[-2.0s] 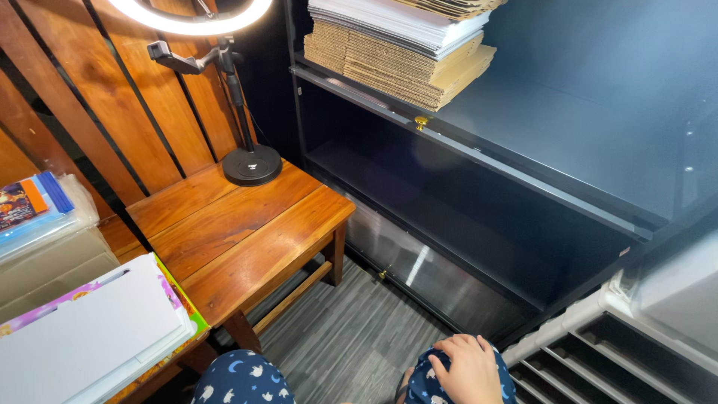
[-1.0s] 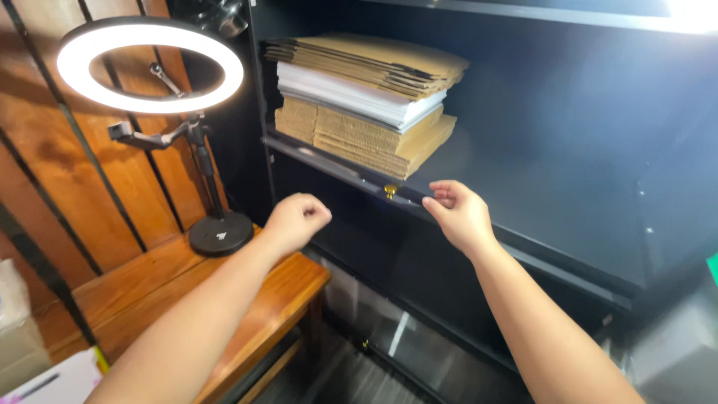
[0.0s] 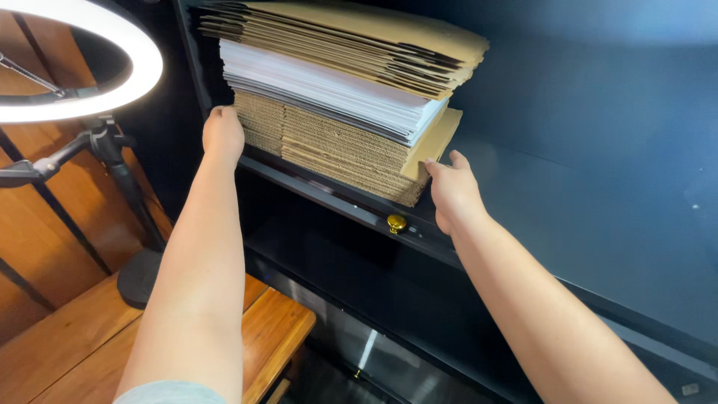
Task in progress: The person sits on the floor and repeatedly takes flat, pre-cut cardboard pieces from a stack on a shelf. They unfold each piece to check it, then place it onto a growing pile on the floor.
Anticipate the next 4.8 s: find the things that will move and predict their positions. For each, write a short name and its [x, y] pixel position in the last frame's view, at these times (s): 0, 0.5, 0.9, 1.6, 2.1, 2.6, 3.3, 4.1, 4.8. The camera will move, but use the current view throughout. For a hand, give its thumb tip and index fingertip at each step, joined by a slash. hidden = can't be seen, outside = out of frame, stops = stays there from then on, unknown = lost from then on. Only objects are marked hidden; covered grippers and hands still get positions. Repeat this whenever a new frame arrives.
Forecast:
stack of flat brown and white cardboard blanks: [337, 99] [330, 99] [357, 108] [484, 147] [555, 178] [542, 172] [536, 176] [538, 178] [536, 173]
left hand: [228, 115]/[228, 109] [228, 106]/[233, 111] [247, 121]/[251, 123] [335, 161]/[335, 152] [417, 223]/[383, 169] [419, 218]/[385, 167] [413, 217]/[375, 170] outside outside
right hand: [431, 158]/[456, 156] [422, 160]/[442, 156] [455, 179]/[470, 164] [594, 246]/[586, 225] [598, 294]/[676, 264] [592, 287]/[665, 254] [587, 288]/[656, 253] [591, 290]/[646, 257] [598, 280]/[657, 267]

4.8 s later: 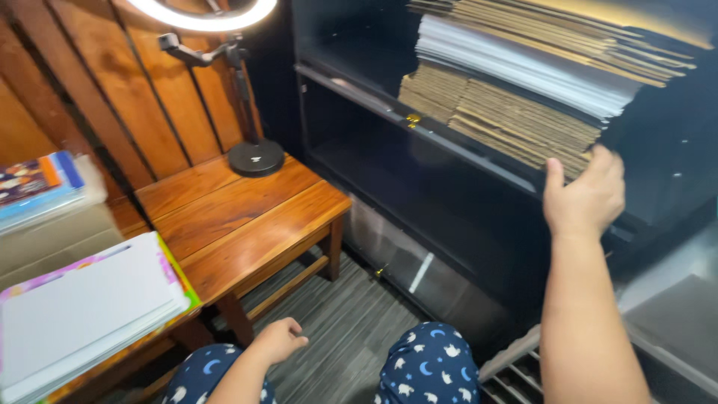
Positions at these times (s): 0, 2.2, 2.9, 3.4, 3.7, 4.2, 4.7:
stack of flat brown and white cardboard blanks: [522, 81] [512, 65] stops
left hand: [307, 340]/[299, 334] [400, 217]/[401, 212] [507, 0]/outside outside/[503, 5] outside outside/[483, 3] outside
right hand: [553, 161]/[595, 150] [615, 100]/[623, 90] [607, 14]/[613, 6] [609, 14]/[613, 11] [624, 8]/outside [624, 11]/[620, 12] [631, 21]/[628, 22]

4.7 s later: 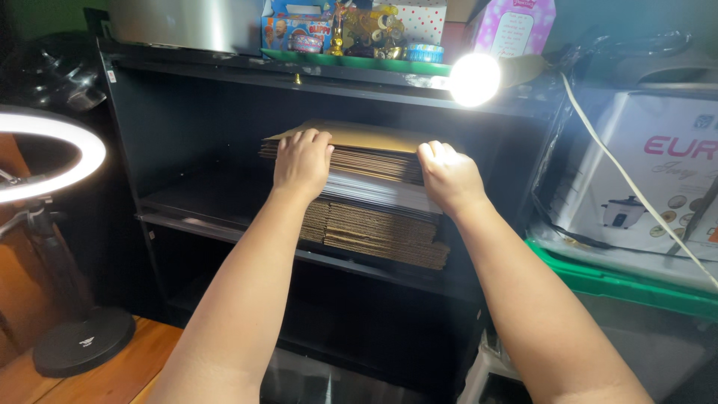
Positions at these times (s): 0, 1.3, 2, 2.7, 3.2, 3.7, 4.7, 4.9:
flat brown die-cut cardboard piece: [365, 137] [368, 157] [285, 292] outside outside outside outside outside
left hand: [330, 145]/[327, 142] [330, 166]/[328, 174] [197, 274]/[209, 272] outside outside outside outside outside
right hand: [430, 161]/[429, 162] [394, 178]/[389, 183] [393, 236]/[344, 257] outside/[265, 389] outside outside [242, 366]/[246, 349] [240, 361]/[245, 347]

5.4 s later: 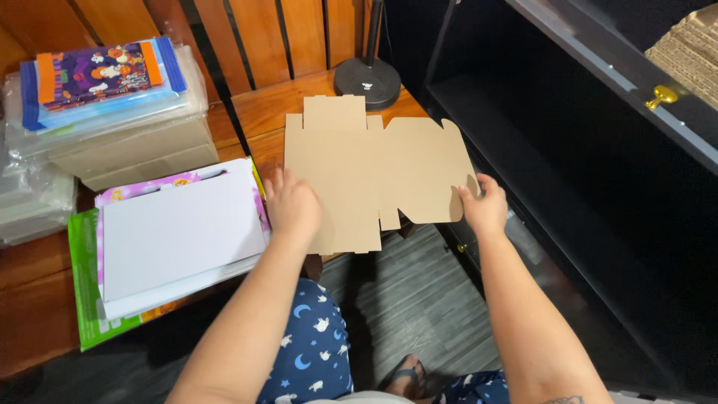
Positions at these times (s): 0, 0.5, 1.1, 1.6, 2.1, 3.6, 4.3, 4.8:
flat brown die-cut cardboard piece: [372, 174] [387, 167] stops
pile of white sheets with pink-patterned edge: [182, 238] [172, 242] [169, 245] [160, 255] [187, 230] hidden hidden hidden
left hand: [307, 190]/[301, 185] [247, 178]/[238, 164] [244, 176]/[234, 166] [240, 174]/[227, 169] [260, 170]/[227, 171] outside outside outside
right hand: [462, 187]/[479, 176] [463, 212]/[477, 196] [436, 257]/[442, 242] [435, 268]/[440, 254] [473, 274]/[474, 262] outside outside outside

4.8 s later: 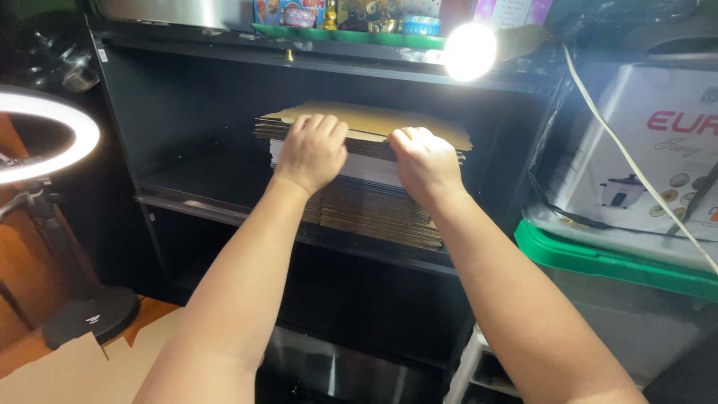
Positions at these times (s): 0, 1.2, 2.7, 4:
flat brown die-cut cardboard piece: [368, 121] [367, 149] [254, 250] [127, 378]
left hand: [342, 141]/[340, 136] [359, 213]/[356, 195] [255, 315]/[247, 282] outside
right hand: [400, 145]/[397, 146] [366, 189]/[363, 189] [276, 315]/[270, 309] [258, 337]/[246, 305]

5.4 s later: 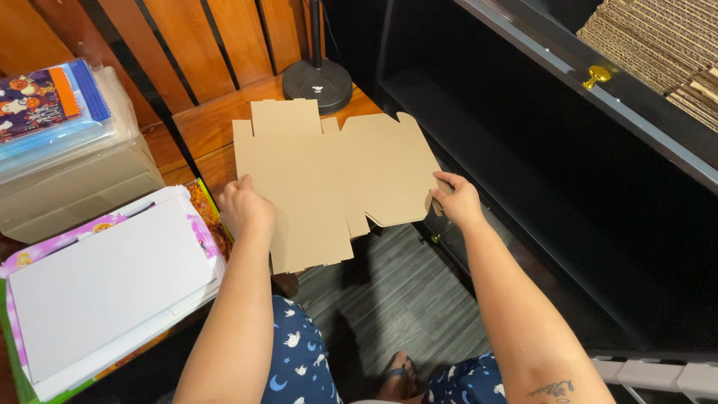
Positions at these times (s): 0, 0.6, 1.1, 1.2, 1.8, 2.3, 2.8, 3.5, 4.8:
flat brown die-cut cardboard piece: [331, 180] [332, 184] [332, 185] [333, 187] [331, 192] [331, 192] [334, 199] [439, 223] [439, 223]
left hand: [257, 201]/[247, 179] [270, 202]/[246, 182] [276, 203]/[247, 181] [277, 203]/[247, 180] [317, 213]/[301, 193] [319, 211]/[304, 190] [321, 216]/[305, 194] [380, 153]/[377, 131] outside
right hand: [430, 190]/[436, 174] [428, 193]/[435, 177] [432, 189]/[442, 177] [432, 191]/[443, 177] [432, 198]/[444, 187] [435, 199]/[447, 188] [435, 203]/[446, 190] [553, 177]/[555, 155] outside

